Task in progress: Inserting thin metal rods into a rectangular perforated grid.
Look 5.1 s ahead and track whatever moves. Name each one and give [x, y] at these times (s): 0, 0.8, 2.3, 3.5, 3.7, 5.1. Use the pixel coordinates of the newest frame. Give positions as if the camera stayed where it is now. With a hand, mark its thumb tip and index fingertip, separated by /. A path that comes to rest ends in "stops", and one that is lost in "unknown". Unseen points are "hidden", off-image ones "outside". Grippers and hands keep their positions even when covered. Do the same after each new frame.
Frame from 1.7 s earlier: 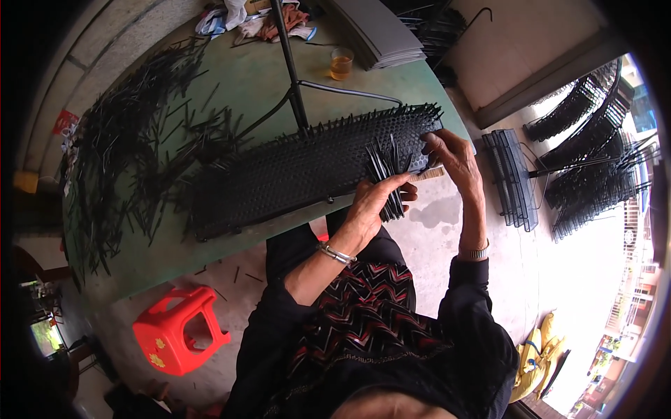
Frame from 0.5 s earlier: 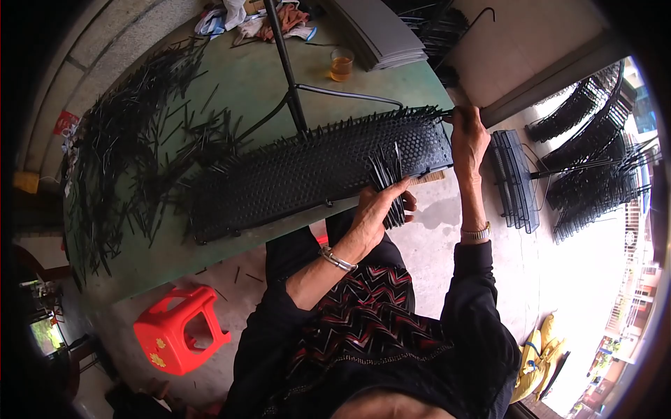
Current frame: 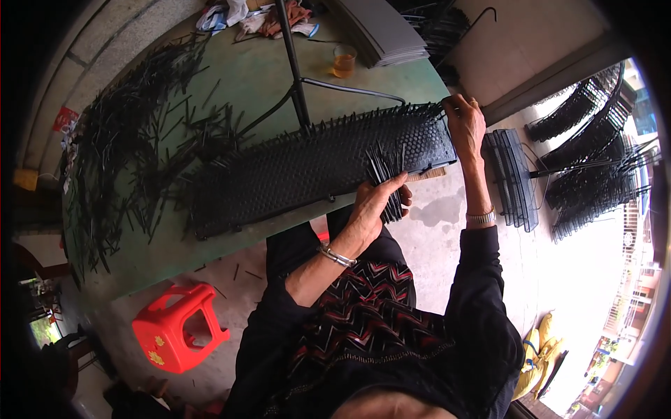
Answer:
thin black metal rod: hidden [408, 166] [450, 116] [442, 112] hidden hidden
right hand: [447, 103]/[449, 101] [418, 156]/[411, 152] [468, 112]/[467, 108] [448, 115]/[450, 107] [435, 140]/[432, 131] [457, 106]/[455, 103]

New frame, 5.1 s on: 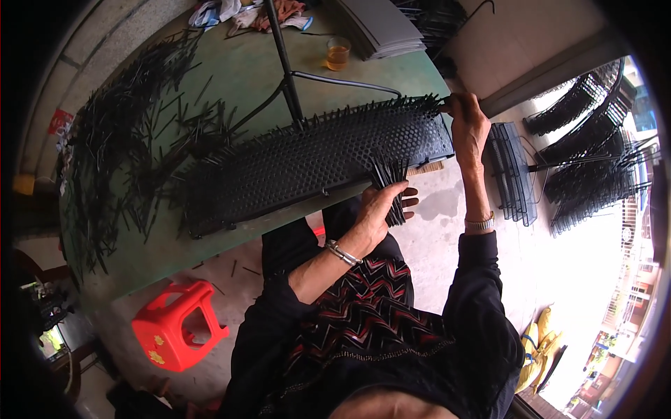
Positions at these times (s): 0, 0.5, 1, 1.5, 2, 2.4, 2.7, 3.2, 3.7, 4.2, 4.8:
thin black metal rod: hidden hidden hidden [410, 169] [448, 113] [445, 111] [444, 107] hidden hidden hidden hidden
thin black metal rod: hidden hidden hidden hidden hidden hidden hidden hidden [409, 168] [415, 170] [453, 112]
right hand: [455, 99]/[453, 95] [450, 99]/[448, 96] [434, 100]/[439, 91] [417, 160]/[415, 163] [467, 111]/[466, 110] [461, 105]/[461, 104] [457, 99]/[457, 98] [440, 104]/[445, 92] [417, 160]/[415, 162] [429, 157]/[424, 160] [475, 109]/[472, 103]

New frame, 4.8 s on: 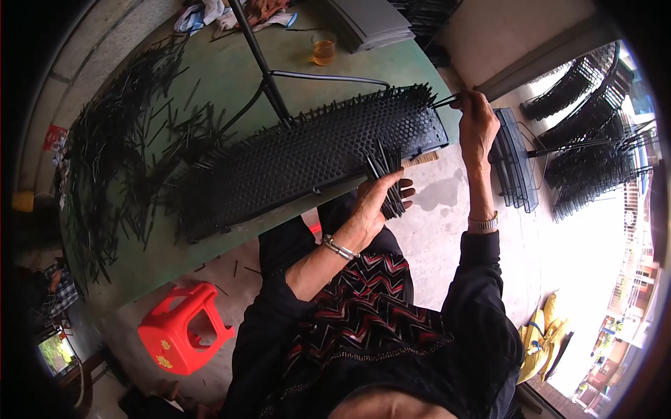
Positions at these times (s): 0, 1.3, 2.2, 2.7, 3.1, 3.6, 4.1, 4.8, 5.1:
thin black metal rod: hidden hidden [446, 103] [433, 96] hidden hidden hidden hidden hidden
thin black metal rod: hidden hidden hidden hidden hidden [426, 117] [428, 90] hidden hidden
right hand: [467, 96]/[464, 90] [440, 110]/[440, 101] [467, 96]/[465, 94] [443, 95]/[443, 92] [419, 142]/[417, 142] [448, 109]/[445, 103] [439, 87]/[440, 82] [422, 86]/[421, 76] [412, 124]/[408, 116]

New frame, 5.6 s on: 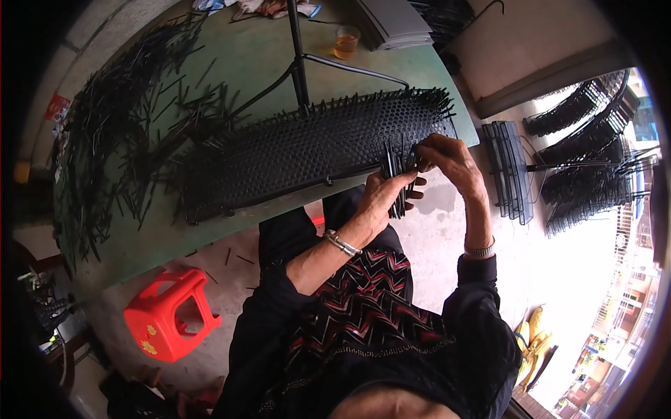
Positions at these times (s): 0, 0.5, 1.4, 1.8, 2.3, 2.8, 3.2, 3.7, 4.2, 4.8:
thin black metal rod: [413, 159] [450, 114] [444, 100] hidden hidden hidden hidden hidden hidden hidden
thin black metal rod: hidden hidden hidden hidden hidden [414, 159] [417, 166] [456, 112] [449, 109] hidden
right hand: [423, 150]/[420, 151] [464, 111]/[464, 109] [450, 100]/[453, 97] [446, 110]/[452, 98] [420, 158]/[416, 156] [425, 156]/[421, 156] [430, 156]/[427, 158] [476, 113]/[474, 110] [461, 107]/[461, 103] [453, 106]/[456, 99]

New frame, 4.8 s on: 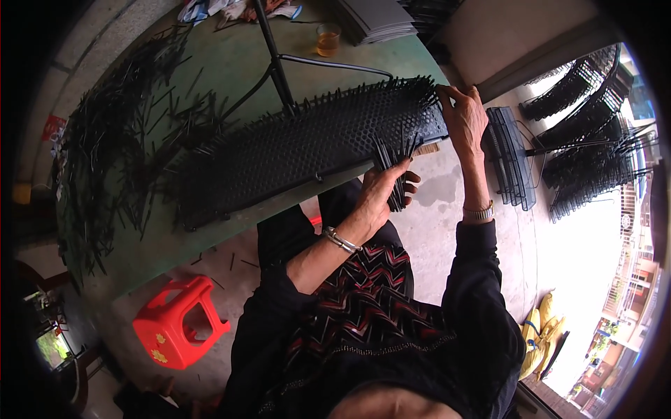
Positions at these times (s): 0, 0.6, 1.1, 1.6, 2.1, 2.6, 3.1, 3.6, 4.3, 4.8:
thin black metal rod: hidden [409, 154] [452, 110] [451, 106] [449, 106] [443, 106] [437, 102] hidden hidden hidden
thin black metal rod: hidden hidden hidden [409, 152] [407, 148] [409, 148] [412, 149] [411, 148] [454, 103] [448, 103]
right hand: [440, 93]/[443, 86] [423, 147]/[418, 148] [474, 108]/[472, 106] [469, 101]/[469, 100] [465, 101]/[465, 100] [460, 98]/[460, 99] [444, 98]/[446, 97] [446, 105]/[451, 100] [475, 100]/[476, 97] [464, 103]/[463, 98]

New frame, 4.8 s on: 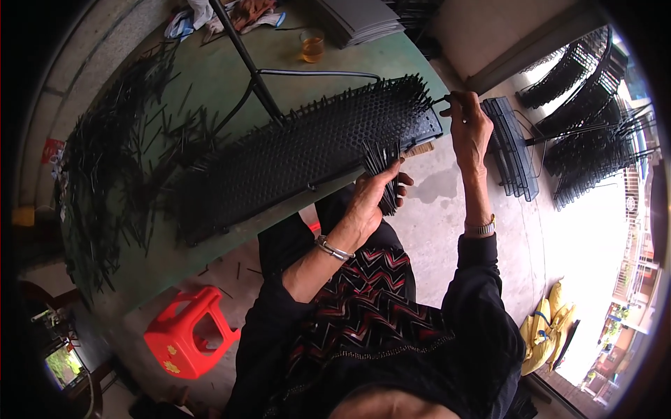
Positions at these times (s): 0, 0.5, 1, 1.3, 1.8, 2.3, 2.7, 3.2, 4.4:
thin black metal rod: hidden hidden hidden [398, 159] [396, 158] [426, 82] [424, 81] [421, 82] [409, 81]
right hand: [454, 99]/[453, 94] [440, 102]/[442, 96] [404, 151]/[402, 150] [405, 148]/[403, 150] [406, 146]/[402, 146] [438, 80]/[436, 76] [435, 79]/[435, 76] [433, 80]/[432, 76] [417, 76]/[413, 71]

